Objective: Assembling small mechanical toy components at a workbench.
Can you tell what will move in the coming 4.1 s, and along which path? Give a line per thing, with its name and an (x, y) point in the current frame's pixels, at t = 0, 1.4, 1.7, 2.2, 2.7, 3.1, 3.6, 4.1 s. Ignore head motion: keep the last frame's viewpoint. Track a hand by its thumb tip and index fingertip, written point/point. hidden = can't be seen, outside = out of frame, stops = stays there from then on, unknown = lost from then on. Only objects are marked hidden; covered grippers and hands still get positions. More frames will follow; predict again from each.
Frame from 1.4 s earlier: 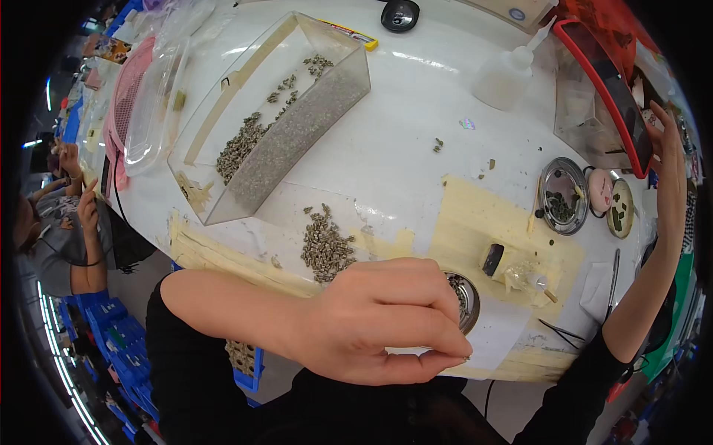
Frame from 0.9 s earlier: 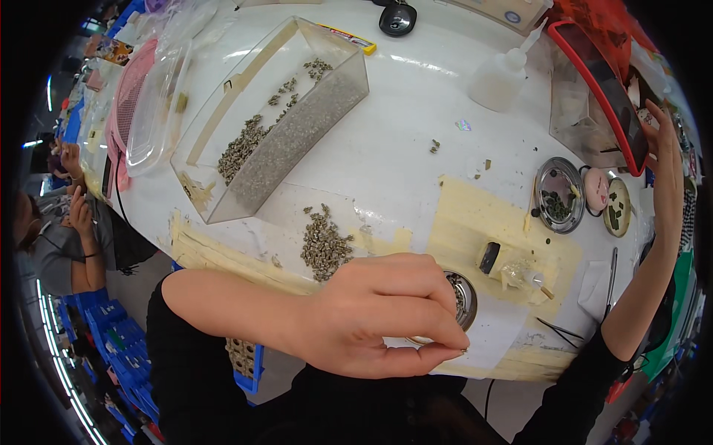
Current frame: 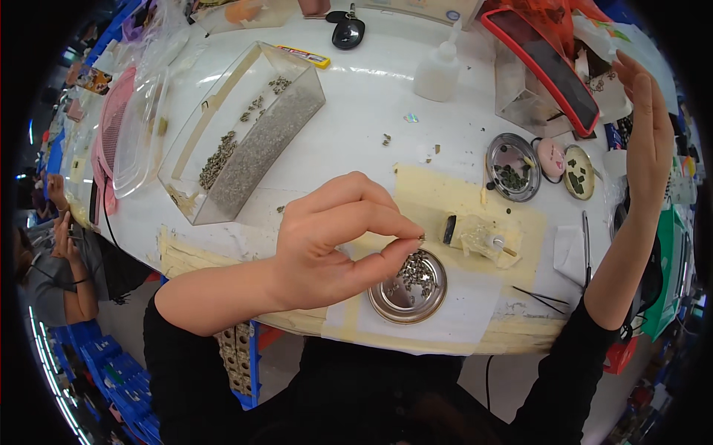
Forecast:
small metal toy component: (422, 237) (427, 282) (429, 269) (426, 284) (427, 270) (428, 268) (430, 270) (428, 261)
left hand: (400, 243)/(412, 232) (402, 275)/(417, 276) (408, 273)/(422, 264) (404, 284)/(415, 277) (400, 267)/(414, 267) (403, 267)/(416, 263) (405, 270)/(418, 266) (405, 262)/(414, 254)
right hand: (639, 79)/(619, 54) (438, 284)/(427, 279) (440, 270)/(433, 265) (440, 283)/(421, 277) (438, 280)/(426, 269) (439, 272)/(424, 267) (439, 267)/(422, 263) (441, 274)/(433, 265)

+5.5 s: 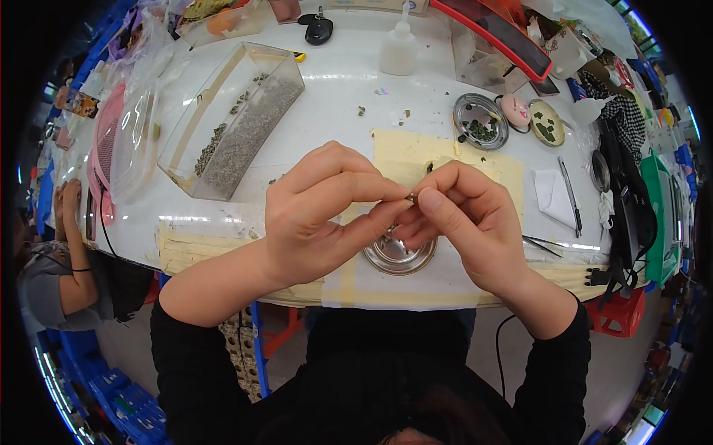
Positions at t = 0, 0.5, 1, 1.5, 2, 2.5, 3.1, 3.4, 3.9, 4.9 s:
left hand: (393, 206)/(399, 192) (394, 208)/(401, 194) (391, 205)/(397, 191) (390, 201)/(396, 187) (389, 200)/(395, 185) (384, 192)/(391, 178) (379, 193)/(384, 178) (379, 201)/(383, 187) (382, 197)/(387, 187) (386, 203)/(390, 190)
right hand: (426, 195)/(410, 202) (422, 197)/(410, 203) (426, 194)/(411, 200) (427, 192)/(411, 199) (430, 190)/(410, 192) (443, 193)/(415, 186) (454, 198)/(422, 184) (580, 37)/(555, 43) (560, 35)/(568, 72) (506, 30)/outside

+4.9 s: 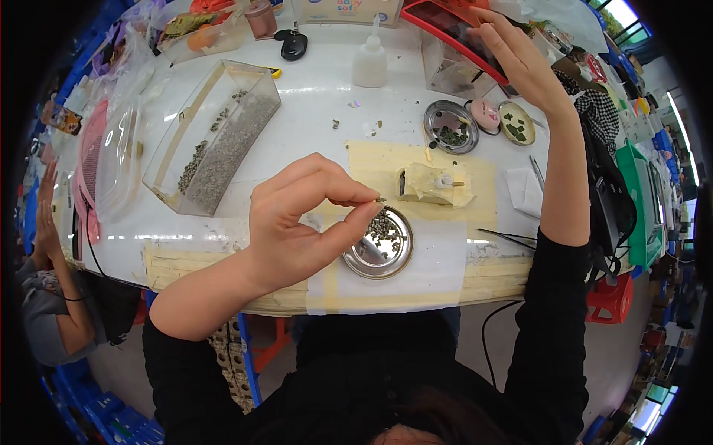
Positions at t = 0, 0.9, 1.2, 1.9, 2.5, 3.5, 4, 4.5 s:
small metal toy component: (381, 200) (374, 180) (386, 202) (390, 208) (408, 249) (404, 249) (404, 246) (399, 227)
left hand: (362, 211)/(365, 198) (356, 189)/(361, 176) (367, 210)/(369, 196) (373, 214)/(376, 201) (384, 245)/(394, 238) (385, 247)/(395, 238) (381, 254)/(396, 240) (373, 238)/(389, 226)
right hand: (473, 37)/(475, 4) (441, 28)/outside (464, 232)/(443, 212) (410, 275)/(405, 234) (422, 247)/(391, 226) (412, 250)/(394, 231) (407, 250)/(398, 234) (398, 252)/(404, 235)

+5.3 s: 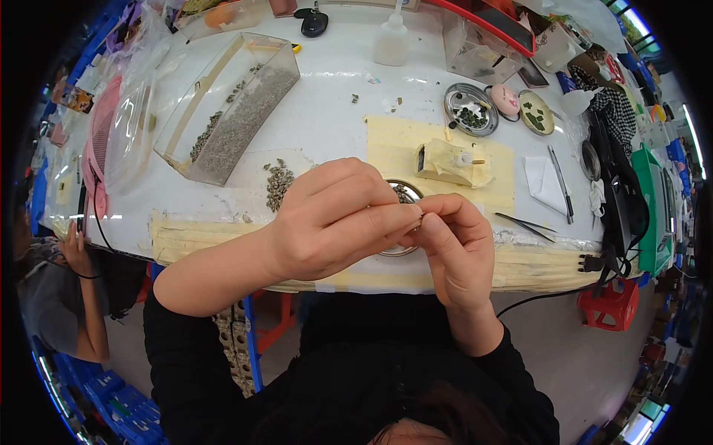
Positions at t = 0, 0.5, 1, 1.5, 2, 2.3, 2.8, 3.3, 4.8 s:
small metal toy component: (421, 219) (413, 199) (423, 221) (425, 226) (428, 233) (426, 225) (429, 231) (428, 219) (420, 206)
left hand: (399, 221)/(412, 207) (391, 208)/(400, 194) (392, 228)/(414, 213) (393, 233)/(417, 215) (395, 240)/(421, 226) (399, 231)/(420, 217) (403, 239)/(423, 223) (403, 224)/(419, 214) (398, 211)/(410, 199)
right hand: (426, 223)/(414, 201) (412, 223)/(418, 198) (427, 222)/(418, 211) (427, 226)/(417, 218) (431, 226)/(414, 223) (431, 226)/(418, 219) (430, 224)/(416, 218) (433, 223)/(425, 213) (433, 228)/(421, 206)

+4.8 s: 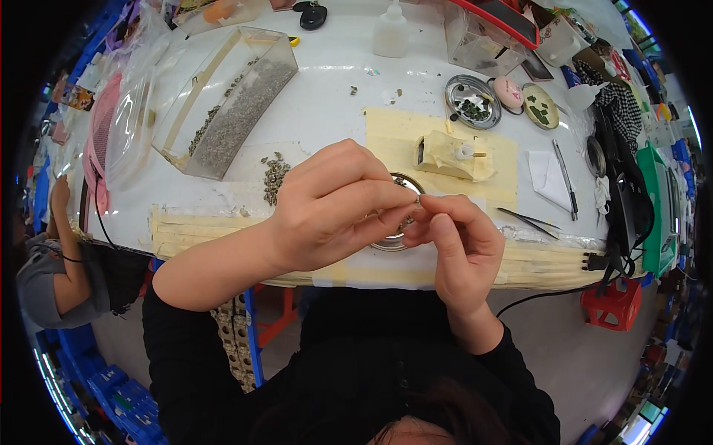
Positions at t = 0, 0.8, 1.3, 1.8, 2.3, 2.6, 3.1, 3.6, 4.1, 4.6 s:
small metal toy component: (419, 200) (426, 214) (423, 213) (419, 196) (420, 202) (424, 210) (424, 216) (426, 219) (426, 221) (421, 207)
left hand: (396, 205)/(408, 193) (403, 218)/(420, 204) (404, 215)/(418, 202) (394, 199)/(409, 186) (395, 204)/(412, 190) (402, 213)/(418, 199) (402, 217)/(417, 207) (397, 225)/(419, 210) (400, 224)/(420, 210) (396, 210)/(412, 195)
right hand: (433, 223)/(420, 200) (432, 214)/(424, 213) (431, 213)/(420, 213) (445, 215)/(426, 187) (434, 217)/(415, 194) (430, 216)/(413, 203) (429, 217)/(423, 208) (431, 215)/(417, 209) (434, 217)/(420, 214) (441, 222)/(425, 208)

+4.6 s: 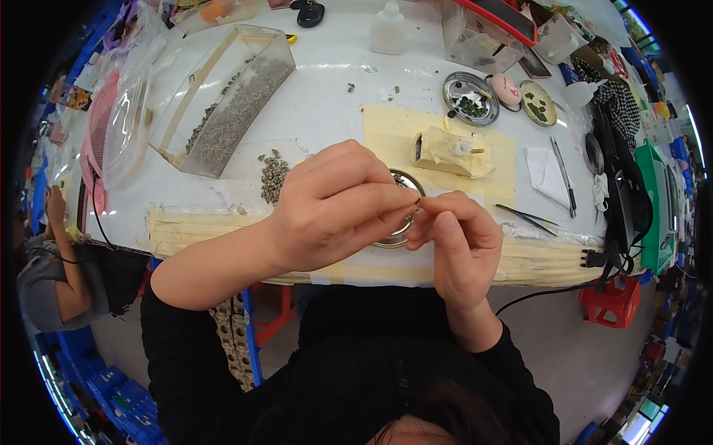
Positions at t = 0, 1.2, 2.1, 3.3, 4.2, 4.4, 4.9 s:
left hand: (394, 206)/(411, 191) (392, 202)/(410, 188) (400, 216)/(421, 201) (403, 205)/(415, 190) (400, 208)/(415, 193) (398, 201)/(413, 189) (397, 199)/(412, 186)
right hand: (440, 218)/(423, 204) (436, 222)/(423, 202) (437, 215)/(418, 194) (443, 215)/(428, 191) (442, 217)/(426, 193) (445, 219)/(428, 195) (441, 217)/(425, 187)

